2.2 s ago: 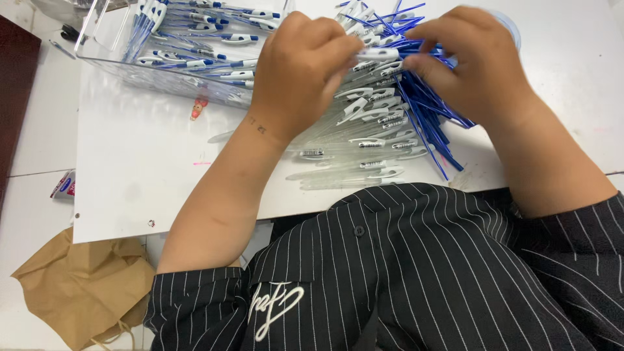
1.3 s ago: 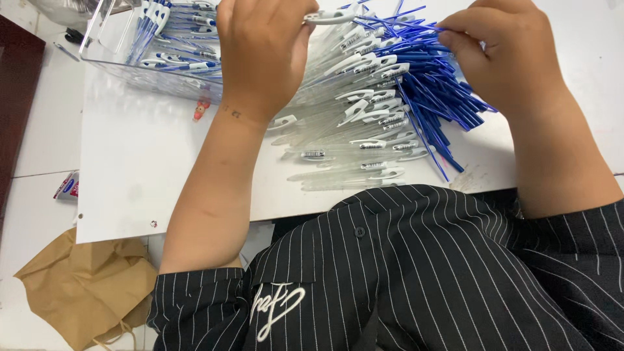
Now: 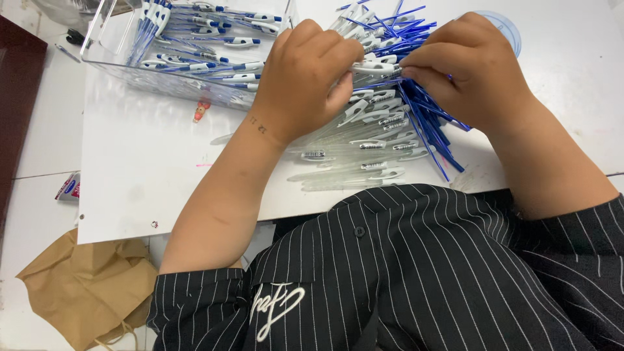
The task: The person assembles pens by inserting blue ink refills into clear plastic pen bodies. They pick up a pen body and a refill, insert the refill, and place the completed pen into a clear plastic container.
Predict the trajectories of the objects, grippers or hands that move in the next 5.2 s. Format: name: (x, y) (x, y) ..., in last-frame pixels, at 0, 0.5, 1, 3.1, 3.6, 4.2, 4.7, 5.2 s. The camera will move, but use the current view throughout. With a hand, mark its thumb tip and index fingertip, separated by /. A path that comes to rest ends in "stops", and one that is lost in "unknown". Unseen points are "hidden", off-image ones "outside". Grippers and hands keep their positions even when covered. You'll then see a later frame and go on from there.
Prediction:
left hand: (341, 71)/(349, 65) (352, 82)/(346, 75) (357, 83)/(346, 71) (317, 277)/(318, 289) (49, 118)/(58, 110) (233, 65)/(238, 67) (437, 47)/(446, 30) (417, 72)/(423, 57)
right hand: (403, 69)/(405, 65) (491, 28)/(494, 35) (480, 30)/(490, 34) (521, 69)/(525, 56) (430, 14)/(437, 18) (481, 5)/(492, 5) (464, 43)/(456, 30) (467, 36)/(462, 42)

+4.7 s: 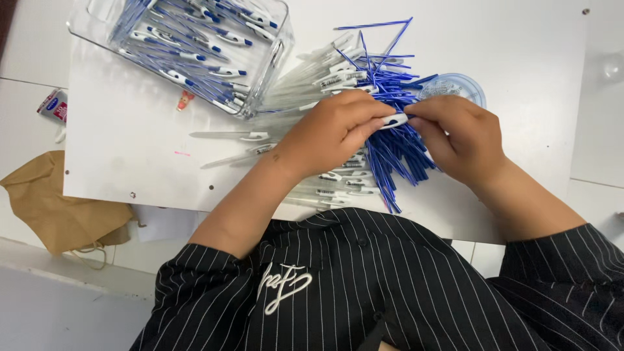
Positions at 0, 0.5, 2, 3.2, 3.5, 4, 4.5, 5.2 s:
clear pen body with white clip: (378, 124) (374, 128) (341, 97) (327, 96) (308, 113) (337, 109) (349, 130) (346, 123)
left hand: (381, 125)/(393, 113) (368, 132)/(377, 120) (335, 106)/(346, 97) (311, 101)/(328, 102) (303, 120)/(317, 99) (322, 109)/(337, 111) (350, 126)/(357, 128) (342, 143)/(345, 131)
right hand: (416, 116)/(411, 105) (417, 114)/(413, 118) (397, 120)/(402, 105) (431, 107)/(434, 111) (428, 109)/(427, 112) (423, 104)/(425, 105) (383, 128)/(392, 107) (456, 91)/(456, 88)

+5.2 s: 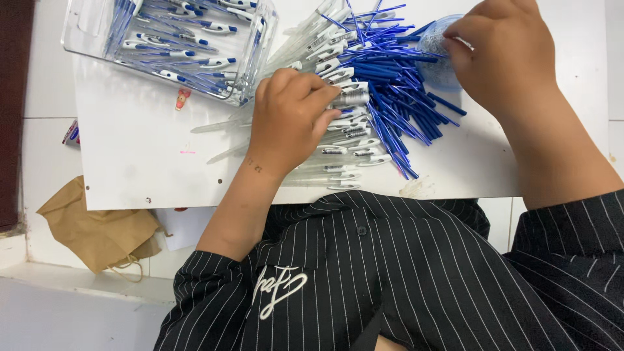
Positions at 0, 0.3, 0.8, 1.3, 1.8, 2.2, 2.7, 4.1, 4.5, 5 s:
clear pen body with white clip: (341, 97) (340, 93) (324, 97) (324, 97) hidden hidden hidden hidden hidden hidden
clear pen body with white clip: hidden hidden hidden hidden (358, 96) (362, 100) (360, 102) (362, 110) (367, 112) (354, 103)
blue pen plunger tube: hidden hidden hidden hidden hidden hidden hidden (389, 105) (392, 108) (415, 90)
left hand: (337, 114)/(335, 99) (333, 113)/(332, 92) (209, 50)/(213, 24) (213, 37)/(215, 33) (344, 104)/(364, 81) (349, 112)/(366, 91) (341, 111)/(364, 93) (345, 115)/(362, 103) (344, 112)/(367, 101) (331, 105)/(352, 94)
right hand: (451, 37)/(450, 33) (443, 41)/(450, 28) (454, 31)/(459, 23) (449, 32)/(451, 21) (408, 77)/(406, 65) (408, 82)/(406, 81) (413, 80)/(409, 84) (411, 94)/(413, 96) (412, 96)/(412, 104) (448, 74)/(447, 94)

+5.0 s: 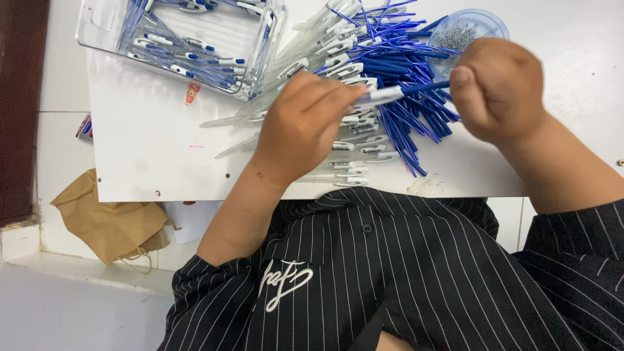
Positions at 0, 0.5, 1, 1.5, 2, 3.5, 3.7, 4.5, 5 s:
clear pen body with white clip: (365, 98) (330, 71) (375, 90) (374, 90) (313, 70) (368, 127) (362, 119) (333, 78) hidden
blue pen plunger tube: (427, 87) (396, 75) hidden hidden hidden hidden hidden hidden hidden
thin blue ink refill: hidden hidden hidden hidden (412, 55) (390, 106) (395, 101) hidden hidden
left hand: (341, 101)/(362, 90) (319, 85)/(331, 68) (345, 85)/(371, 82) (349, 81)/(371, 81) (296, 77)/(312, 65) (387, 114)/(391, 111) (373, 113)/(389, 108) (340, 95)/(339, 70) (220, 61)/(225, 57)
right hand: (462, 70)/(460, 91) (413, 77)/(422, 74) (394, 98)/(397, 82) (397, 94)/(402, 88) (455, 53)/(445, 52) (395, 108)/(392, 97) (399, 102)/(400, 92) (462, 35)/(463, 31) (474, 25)/(473, 20)

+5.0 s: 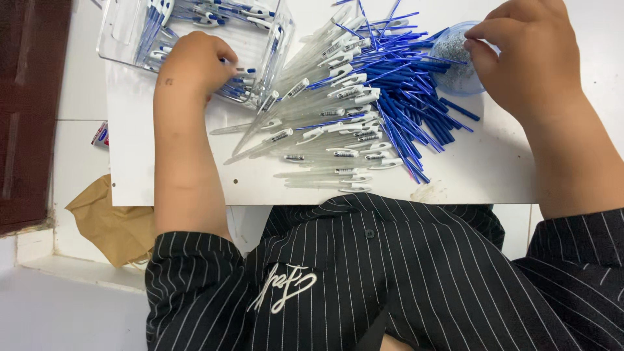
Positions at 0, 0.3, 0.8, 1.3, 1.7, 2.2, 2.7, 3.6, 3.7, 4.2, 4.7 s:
clear pen body with white clip: hidden hidden (359, 82) (379, 80) (381, 90) (338, 71) (350, 78) (368, 90) (371, 89) (336, 62) (326, 85)
thin blue ink refill: hidden hidden hidden hidden hidden hidden hidden hidden hidden (396, 65) (441, 42)
left hand: (230, 71)/(234, 68) (234, 50)/(241, 53) (347, 79)/(363, 70) (373, 93)/(379, 70) (374, 95)/(379, 84) (340, 86)/(350, 58) (352, 83)/(361, 65) (363, 82)/(371, 82) (363, 79)/(372, 82) (328, 64)/(334, 60) (328, 89)/(326, 82)
right hand: (474, 35)/(473, 30) (470, 32)/(470, 31) (424, 94)/(425, 72) (431, 81)/(423, 69) (438, 84)/(430, 100) (458, 65)/(447, 73) (413, 92)/(410, 82) (400, 101)/(399, 90) (400, 100)/(399, 89) (437, 74)/(433, 68) (491, 44)/(480, 51)

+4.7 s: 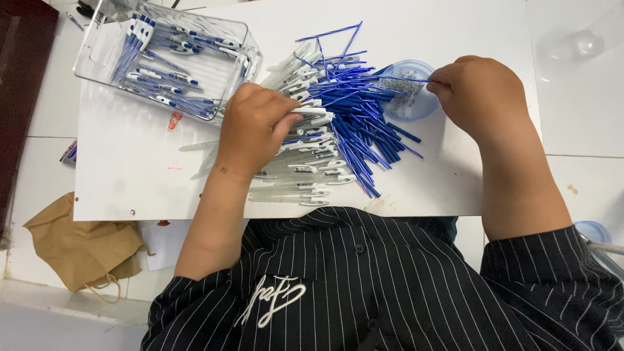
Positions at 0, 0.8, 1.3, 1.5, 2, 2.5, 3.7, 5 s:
clear pen body with white clip: (296, 111) (299, 106) (295, 96) (304, 100) hidden hidden hidden hidden
thin blue ink refill: (398, 79) (350, 94) (361, 82) (340, 87) hidden hidden hidden hidden
clear pen body with white clip: hidden hidden hidden hidden hidden hidden (340, 62) (294, 84)
blue pen plunger tube: hidden hidden hidden hidden hidden hidden (370, 72) (383, 72)
left hand: (298, 114)/(296, 109) (313, 119)/(308, 95) (296, 98)/(299, 94) (304, 97)/(307, 92) (397, 87)/(389, 86) unknown
right hand: (438, 83)/(431, 88) (396, 92)/(390, 84) (406, 83)/(403, 79) (377, 93)/(374, 84) (445, 40)/(443, 44) (452, 41)/(452, 42) (396, 81)/(391, 65) (418, 64)/(408, 89)

